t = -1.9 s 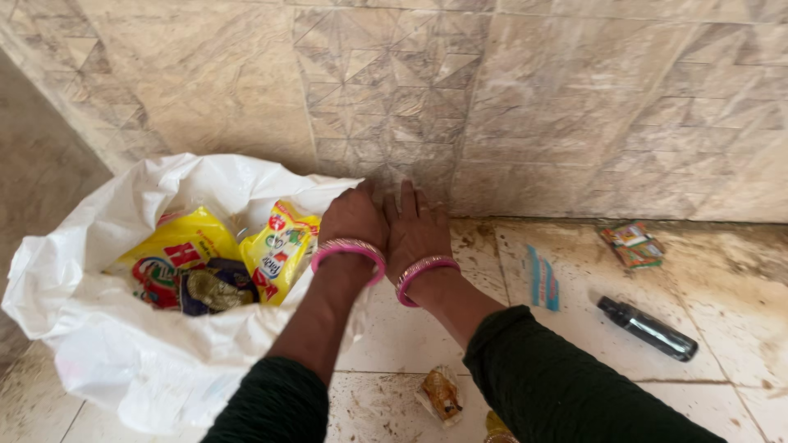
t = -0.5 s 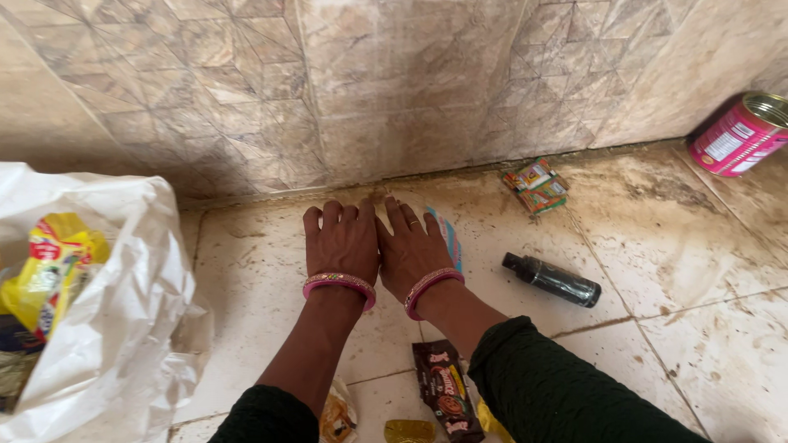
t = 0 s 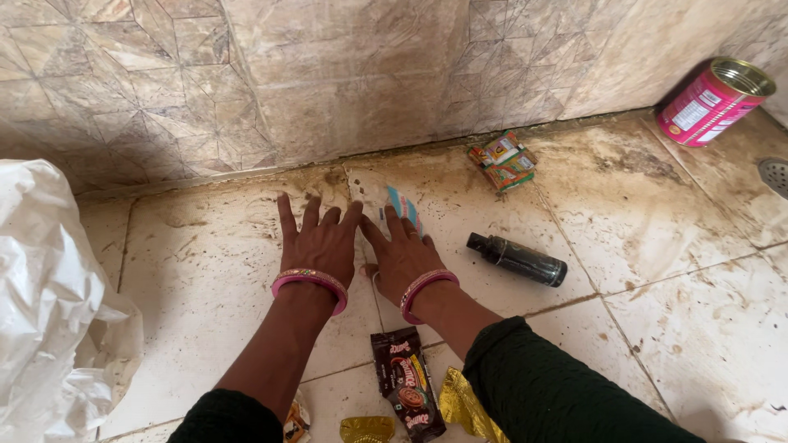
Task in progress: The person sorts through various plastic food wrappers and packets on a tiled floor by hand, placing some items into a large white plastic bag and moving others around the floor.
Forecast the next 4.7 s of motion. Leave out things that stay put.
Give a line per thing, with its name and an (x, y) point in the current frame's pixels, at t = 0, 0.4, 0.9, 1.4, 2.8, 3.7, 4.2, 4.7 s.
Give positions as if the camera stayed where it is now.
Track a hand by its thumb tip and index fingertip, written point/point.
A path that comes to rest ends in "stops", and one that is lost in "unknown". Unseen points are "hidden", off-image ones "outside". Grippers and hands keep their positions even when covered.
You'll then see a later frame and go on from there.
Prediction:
clear plastic pouch with blue strip: (399, 209) (340, 208) (326, 213) (325, 213) (198, 259) (216, 235) (172, 253) (143, 253)
left hand: (341, 247)/(354, 201) (297, 259)/(312, 213) (266, 268)/(281, 239) (275, 266)/(289, 223) (221, 235)/(227, 229) (215, 259)/(194, 223) (151, 204)/(174, 211) (137, 226)/(142, 230)
right hand: (371, 272)/(367, 217) (342, 260)/(323, 231) (312, 267)/(296, 238) (332, 281)/(328, 223) (208, 226)/(222, 241) (248, 228)/(247, 215) (177, 267)/(173, 242) (159, 255)/(160, 238)

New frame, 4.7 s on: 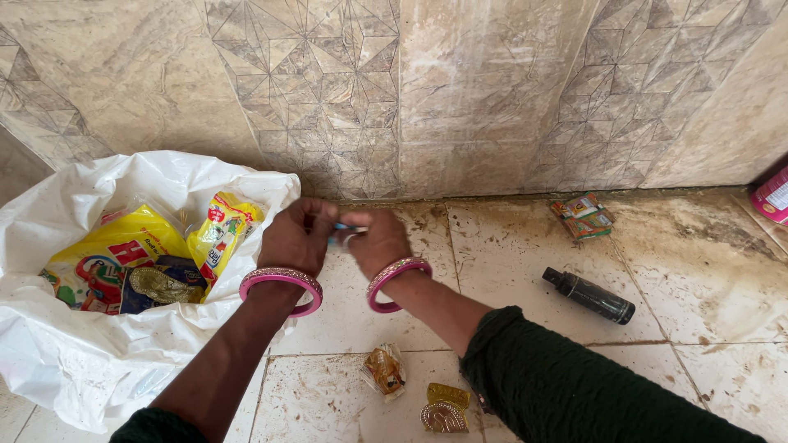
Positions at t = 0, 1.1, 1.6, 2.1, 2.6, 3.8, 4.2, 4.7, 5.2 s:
clear plastic pouch with blue strip: (342, 229) (312, 221) (298, 227) (302, 229) (204, 194) (175, 271) stops
left hand: (331, 215)/(323, 221) (239, 171)/(294, 182) (232, 168)/(281, 177) (310, 234)/(316, 210) (219, 197)/(219, 189) (316, 253)/(326, 217) (366, 322)/(368, 255) (362, 322)/(358, 260) (360, 341)/(373, 284)
right hand: (337, 236)/(336, 226) (308, 233)/(303, 210) (300, 255)/(295, 213) (322, 237)/(314, 220) (273, 235)/(277, 194) (336, 270)/(331, 235) (382, 326)/(369, 272) (369, 334)/(367, 299) (385, 352)/(371, 320)

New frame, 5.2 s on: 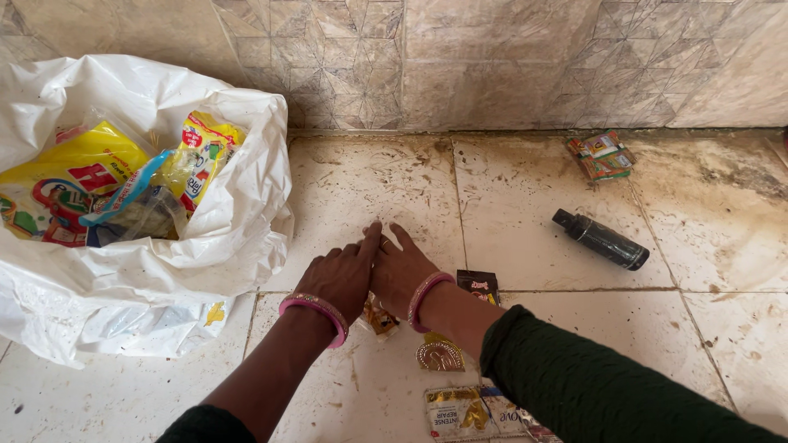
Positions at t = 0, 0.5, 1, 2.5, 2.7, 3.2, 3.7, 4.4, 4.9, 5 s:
crumpled orange and clear wrapper: (379, 316) (350, 239) (285, 193) hidden hidden (208, 203) stops
large white plastic bag: (135, 215) (135, 215) (135, 215) (135, 215) (135, 215) (123, 210) (227, 179) (276, 190) stops
left hand: (355, 281)/(370, 222) (351, 243)/(336, 184) (292, 171)/(294, 163) (132, 191)/(152, 146) (164, 192)/(182, 156) (250, 198)/(259, 174) (417, 130)/(405, 104) (503, 166)/(508, 151) (546, 181)/(548, 174) (544, 180)/(547, 171)
right hand: (381, 293)/(367, 260) (360, 234)/(358, 224) (313, 230)/(288, 171) (217, 192)/(184, 155) (234, 210)/(202, 164) (322, 214)/(311, 146) (428, 152)/(425, 84) (527, 174)/(519, 157) (566, 188)/(566, 186) (563, 189)/(561, 184)

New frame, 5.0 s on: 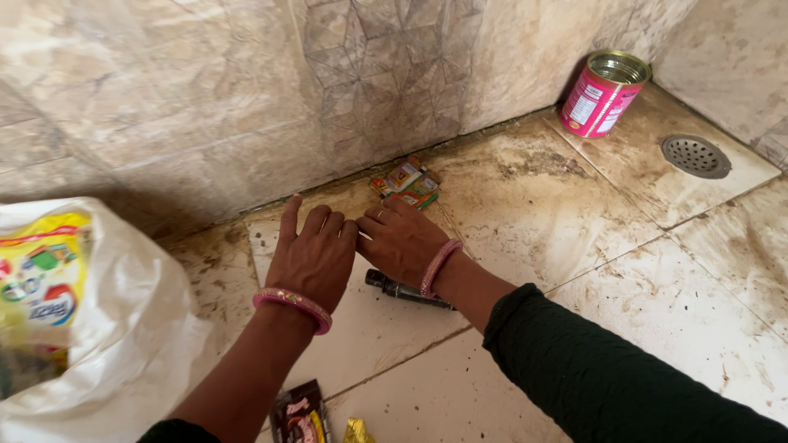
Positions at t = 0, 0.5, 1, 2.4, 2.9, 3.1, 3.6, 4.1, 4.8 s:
flattened orange and green juice carton: (409, 182) (409, 182) (410, 186) (393, 207) (326, 205) (304, 207) (285, 209) (196, 223) (163, 246)
left hand: (339, 245)/(342, 231) (349, 239)/(351, 218) (345, 236)/(352, 210) (325, 253)/(336, 227) (303, 250)/(313, 206) (311, 242)/(300, 195) (286, 229)/(271, 207) (175, 244)/(190, 228) (148, 270)/(145, 275)
right hand: (367, 244)/(365, 238) (374, 252)/(359, 219) (372, 234)/(355, 212) (357, 247)/(355, 233) (348, 232)/(319, 212) (331, 223)/(302, 200) (292, 213)/(284, 199) (175, 226)/(181, 168) (183, 254)/(180, 235)

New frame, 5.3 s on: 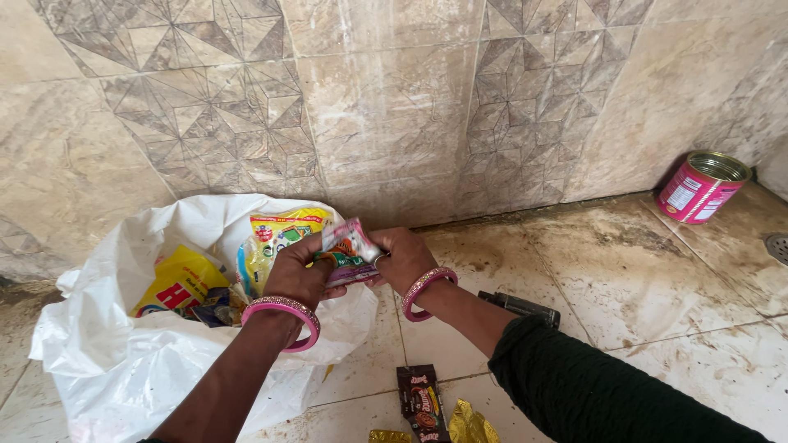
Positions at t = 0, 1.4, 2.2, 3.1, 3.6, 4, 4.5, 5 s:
flattened orange and green juice carton: (347, 253) (321, 256) (290, 253) (287, 258) (267, 266) (246, 257) (251, 310) hidden
left hand: (333, 263)/(343, 240) (312, 245)/(298, 225) (294, 224)/(301, 232) (281, 248)/(283, 249) (274, 260)/(266, 249) (254, 261)/(256, 242) (247, 342)/(266, 338) (282, 285)/(297, 255)
right hand: (376, 261)/(358, 249) (332, 237)/(318, 206) (307, 248)/(309, 246) (295, 254)/(290, 234) (282, 254)/(278, 255) (269, 267)/(259, 264) (297, 363)/(289, 327) (290, 321)/(299, 247)

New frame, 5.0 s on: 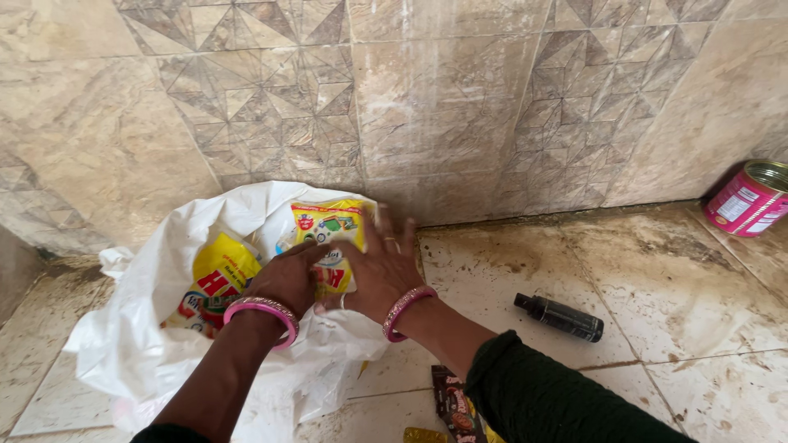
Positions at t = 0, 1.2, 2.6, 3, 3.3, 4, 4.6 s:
large white plastic bag: (222, 314) (209, 301) (206, 314) (197, 315) (210, 319) (213, 309) (213, 309)
small yellow and white detergent packet: (327, 240) (286, 272) (267, 253) (258, 283) (257, 269) (253, 260) (253, 260)
left hand: (313, 275)/(328, 245) (294, 318)/(292, 304) (280, 267)/(265, 234) (272, 306)/(236, 275) (287, 301)/(264, 277) (322, 272)/(316, 248) (380, 276)/(382, 263)
right hand: (323, 313)/(333, 237) (358, 278)/(329, 233) (325, 289)/(300, 243) (317, 299)/(280, 260) (317, 307)/(281, 264) (340, 282)/(332, 261) (400, 280)/(401, 270)

